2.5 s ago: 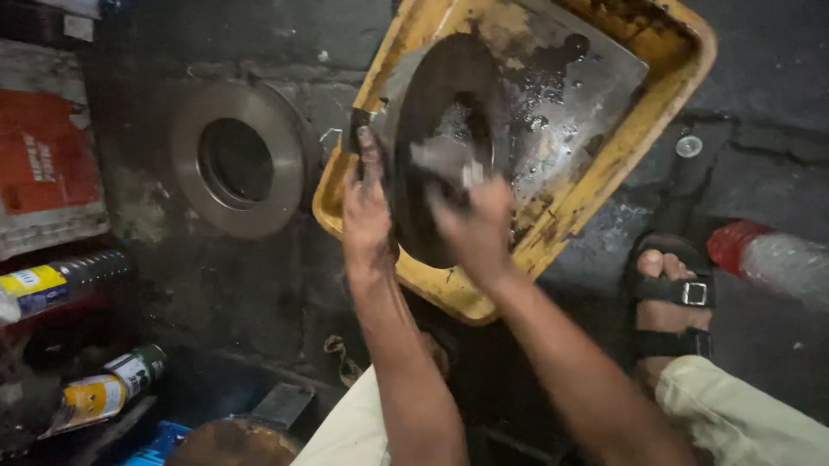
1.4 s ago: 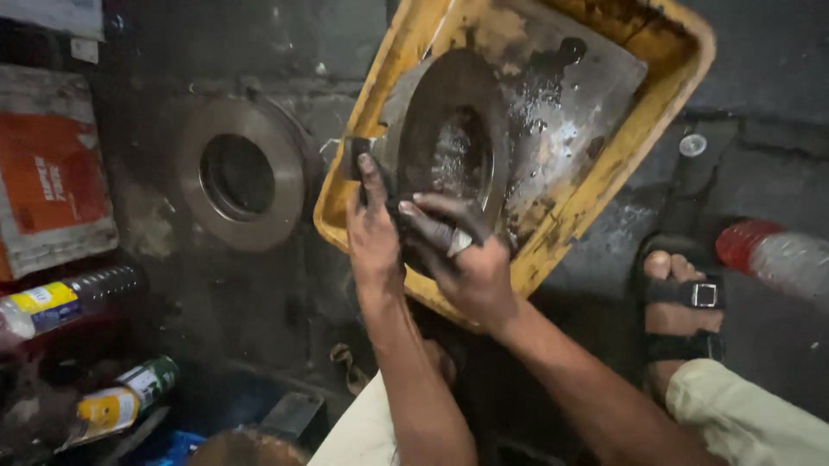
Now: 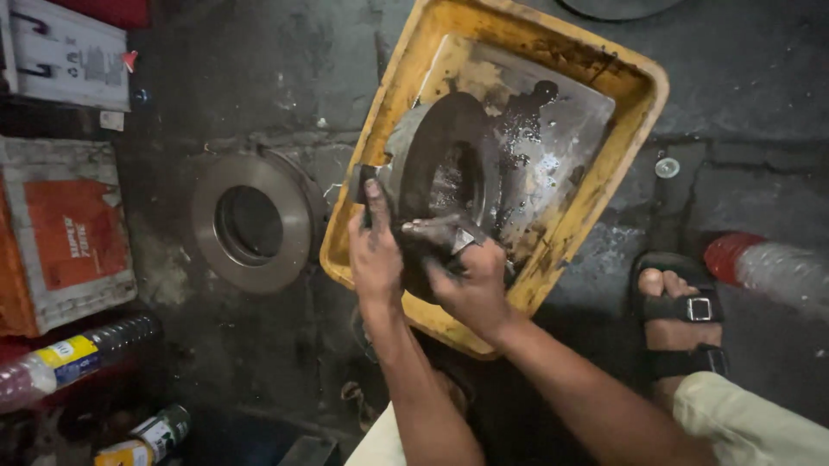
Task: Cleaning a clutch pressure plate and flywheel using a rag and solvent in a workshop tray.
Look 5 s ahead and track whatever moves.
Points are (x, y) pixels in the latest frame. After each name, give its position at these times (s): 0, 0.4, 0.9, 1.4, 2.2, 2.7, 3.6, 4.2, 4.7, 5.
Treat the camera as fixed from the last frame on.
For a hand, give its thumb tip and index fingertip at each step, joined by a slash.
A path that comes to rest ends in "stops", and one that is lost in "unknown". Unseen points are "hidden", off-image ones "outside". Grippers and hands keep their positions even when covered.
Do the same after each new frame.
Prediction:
metal clutch pressure plate with three lugs: (440, 188) (441, 192) (453, 180) (428, 214) (407, 230) (401, 233) (395, 235) (399, 225) (395, 231) (401, 215)
dark greasy rag: (430, 243) (427, 219) (447, 230) (446, 251) (472, 194) (475, 205) (403, 203) (406, 292) (440, 309) (410, 304)
left hand: (369, 190)/(364, 210) (383, 231)/(364, 192) (396, 227)/(385, 196) (374, 220)/(379, 235) (364, 212)/(384, 222) (351, 220)/(385, 235) (358, 220)/(368, 227) (338, 219)/(370, 237) (327, 223)/(356, 221) (341, 234)/(328, 212)
right hand: (426, 254)/(418, 229) (426, 231)/(411, 206) (454, 239)/(434, 220) (447, 259)/(433, 239) (480, 198)/(466, 188) (477, 208)/(466, 197) (407, 198)/(401, 180) (415, 306)/(394, 286) (437, 319)/(427, 304) (432, 329)/(423, 308)

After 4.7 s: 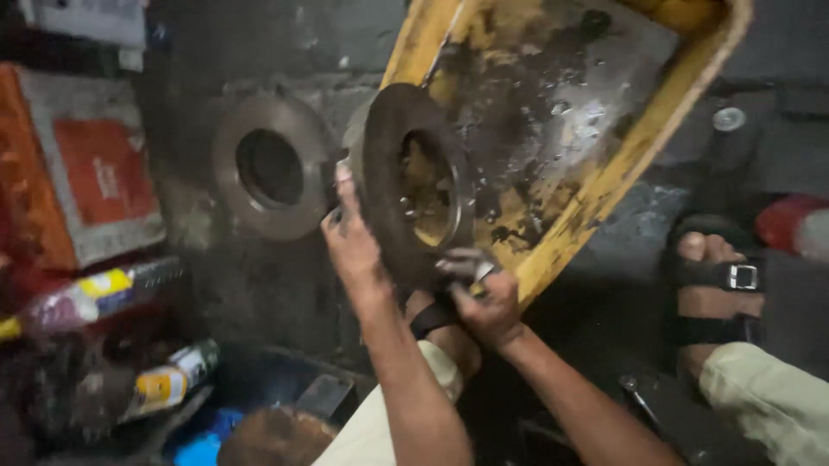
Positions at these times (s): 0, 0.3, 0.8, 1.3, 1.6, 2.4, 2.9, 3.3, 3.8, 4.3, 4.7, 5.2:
metal clutch pressure plate with three lugs: (412, 188) (420, 170) (418, 198) (417, 172) (436, 150) (426, 161) (450, 151) (507, 111) (495, 176) (487, 168) (386, 158) (416, 137)
dark greasy rag: (456, 274) (425, 267) (479, 272) (495, 211) (503, 182) (505, 118) (508, 88) outside outside (640, 27) (666, 45) (656, 62)
yellow plastic tray: (551, 110) (551, 110) (551, 110) (551, 110) (551, 110) (551, 110) (551, 110) (495, 123) (464, 96) (468, 101) (453, 98) (457, 97)
left hand: (337, 175)/(370, 175) (353, 188)/(342, 164) (342, 193)/(359, 175) (358, 216)/(344, 186) (375, 156)/(365, 135) (348, 158)/(377, 180) (413, 185)/(393, 165) (594, 115)/(562, 132) (574, 253)/(538, 213) (561, 246)/(527, 199) (434, 168)/(437, 154) (487, 185)/(463, 152)
right hand: (452, 285)/(442, 268) (447, 294)/(438, 272) (465, 279)/(462, 259) (492, 218)/(500, 214) (497, 183)/(500, 169) (492, 123)/(498, 105) (505, 78)/(507, 62) outside outside (640, 14)/outside (680, 27)/outside (689, 45)/(699, 19)

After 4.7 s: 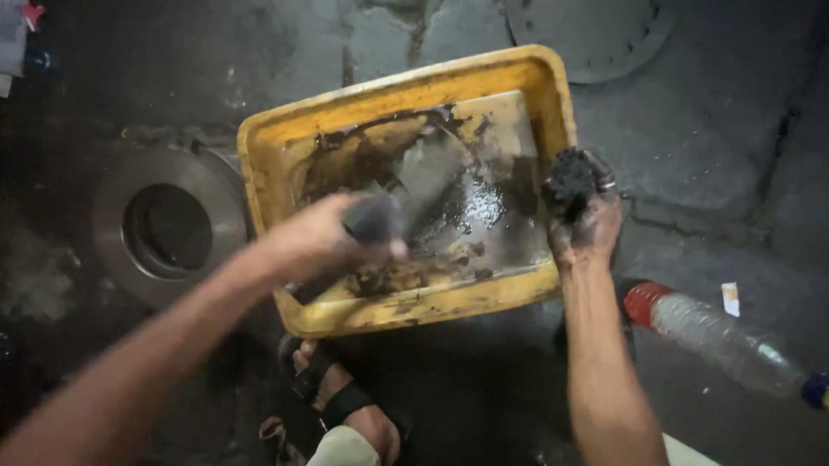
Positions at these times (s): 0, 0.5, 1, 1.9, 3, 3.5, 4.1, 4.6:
metal clutch pressure plate with three lugs: (356, 239) (375, 218) (394, 209) (391, 198) stops
dark greasy rag: (570, 184) (565, 196) (536, 203) (345, 173) (365, 224) (362, 223) (410, 239) (417, 235)
yellow plastic tray: (412, 192) (417, 193) (410, 191) (397, 184) stops
left hand: (404, 257)/(400, 240) (435, 270)/(415, 237) (459, 267)/(438, 238) (321, 250)/(316, 249) (336, 253)/(329, 236) (335, 256)/(329, 236) (344, 251)/(324, 234) (346, 250)/(328, 235)
right hand: (579, 174)/(588, 151) (586, 189)/(593, 174) (550, 196)/(552, 183) (349, 183)/(335, 168) (377, 245)/(360, 236) (374, 239)/(359, 230) (411, 245)/(407, 242) (431, 242)/(423, 238)

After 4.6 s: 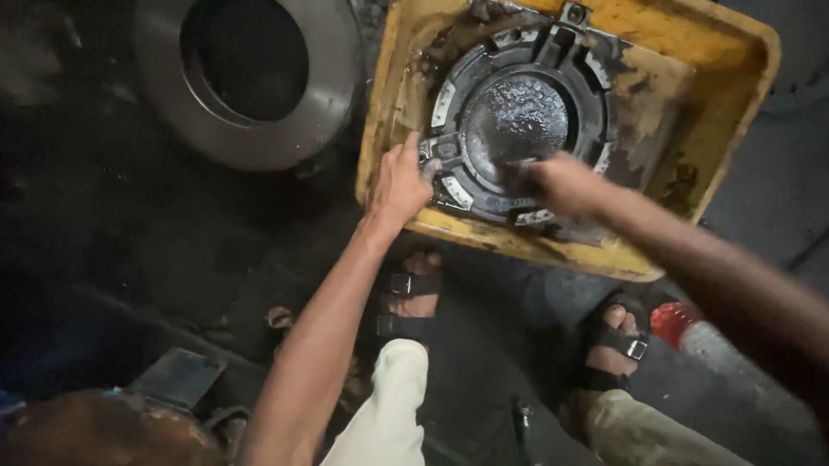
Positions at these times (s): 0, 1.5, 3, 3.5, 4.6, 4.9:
metal clutch pressure plate with three lugs: (518, 124) (524, 123) (532, 121) stops
dark greasy rag: (518, 179) (477, 161) (485, 92) (477, 118) (549, 53) (529, 64)
right hand: (533, 193)/(523, 185) (478, 165)/(465, 147) (488, 89)/(495, 77) (470, 129)/(468, 117) (532, 85)/(540, 80) (542, 94)/(549, 85)

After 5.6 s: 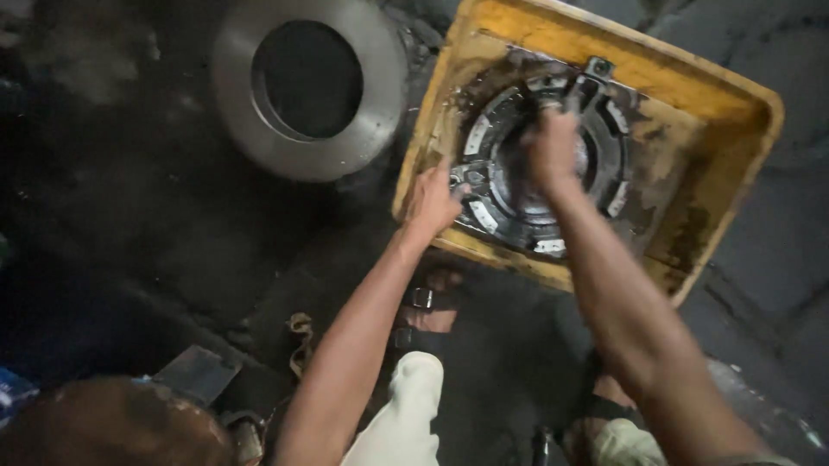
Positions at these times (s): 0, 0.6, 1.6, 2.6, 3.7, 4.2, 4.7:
dark greasy rag: (534, 123) (490, 167) (567, 165) (585, 155) (562, 166) (515, 118) (485, 159)
right hand: (538, 128)/(534, 110) (486, 184)/(486, 156) (610, 99)/(584, 149) (606, 89)/(598, 129) (570, 175)/(577, 163) (508, 132)/(515, 97) (487, 159)/(483, 136)

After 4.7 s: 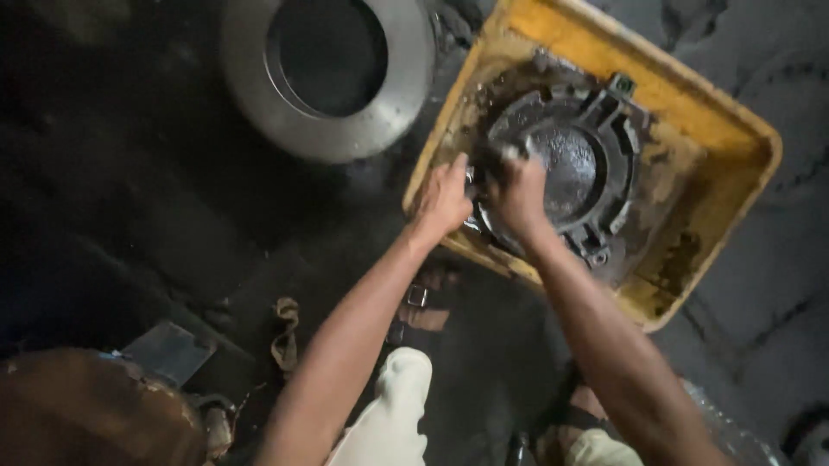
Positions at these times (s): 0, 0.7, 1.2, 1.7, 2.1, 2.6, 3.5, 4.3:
dark greasy rag: (495, 162) (527, 108) (524, 105) (518, 106) (530, 183) (529, 242) (509, 233) (592, 229)
left hand: (458, 193)/(462, 156) (480, 187)/(469, 156) (475, 186)/(465, 152) (472, 181)/(460, 150) (475, 186)/(460, 153) (467, 183)/(457, 158) stops
right hand: (496, 162)/(497, 138) (525, 119)/(530, 99) (522, 127)/(515, 96) (513, 127)/(508, 102) (516, 185)/(515, 170) (521, 259)/(520, 248) (515, 244)/(522, 238) (571, 242)/(579, 236)

